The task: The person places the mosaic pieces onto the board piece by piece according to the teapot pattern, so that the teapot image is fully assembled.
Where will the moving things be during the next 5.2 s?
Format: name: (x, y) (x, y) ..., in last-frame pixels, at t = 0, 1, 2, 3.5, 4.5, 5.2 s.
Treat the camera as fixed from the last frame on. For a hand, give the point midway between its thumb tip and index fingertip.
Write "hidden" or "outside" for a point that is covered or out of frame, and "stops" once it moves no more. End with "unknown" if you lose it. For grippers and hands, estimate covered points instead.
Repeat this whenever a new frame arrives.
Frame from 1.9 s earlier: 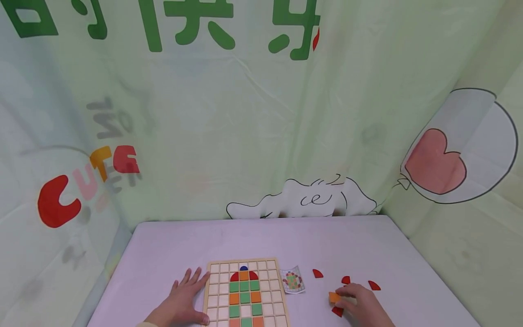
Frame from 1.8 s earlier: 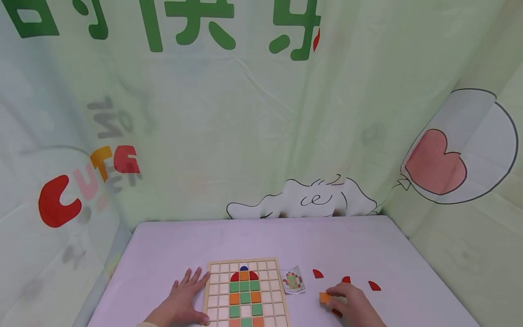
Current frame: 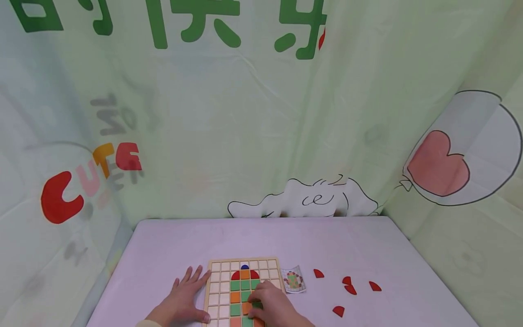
right hand: (259, 309) (258, 310) (259, 311) (332, 274) (328, 278) (328, 280)

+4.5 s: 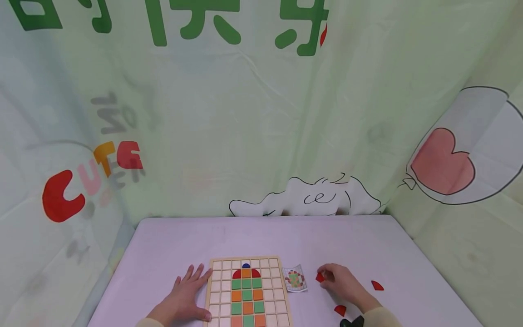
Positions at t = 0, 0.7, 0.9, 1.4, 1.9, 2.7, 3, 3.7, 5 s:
red quarter-circle tile: (320, 277) (321, 278) (320, 278) (318, 269) (295, 269) (269, 279) (268, 281) stops
right hand: (330, 278) (330, 279) (330, 279) (328, 270) (306, 269) (279, 280) (277, 282) (277, 282) (303, 273)

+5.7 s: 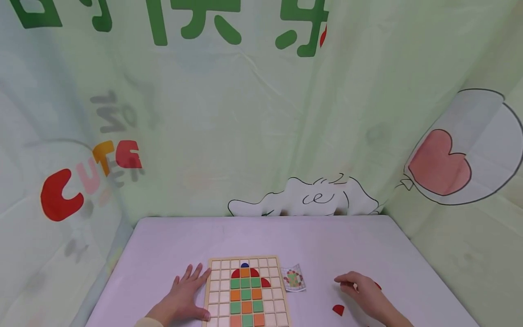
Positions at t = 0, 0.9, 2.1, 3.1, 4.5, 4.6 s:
red quarter-circle tile: (338, 310) (337, 311) (334, 316) (302, 297) (277, 291) (277, 292)
right hand: (348, 285) (345, 310) (342, 315) (311, 298) (285, 292) (285, 292)

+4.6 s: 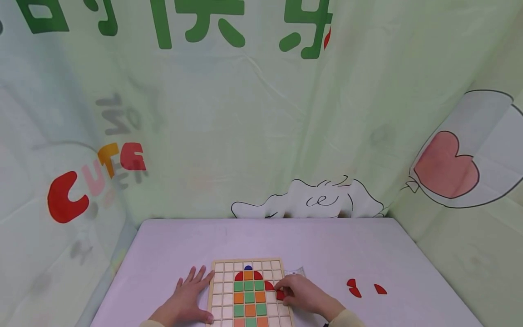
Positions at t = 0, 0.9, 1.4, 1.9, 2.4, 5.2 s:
right hand: (289, 295) (291, 293) (291, 295) (294, 294) (311, 293) unknown

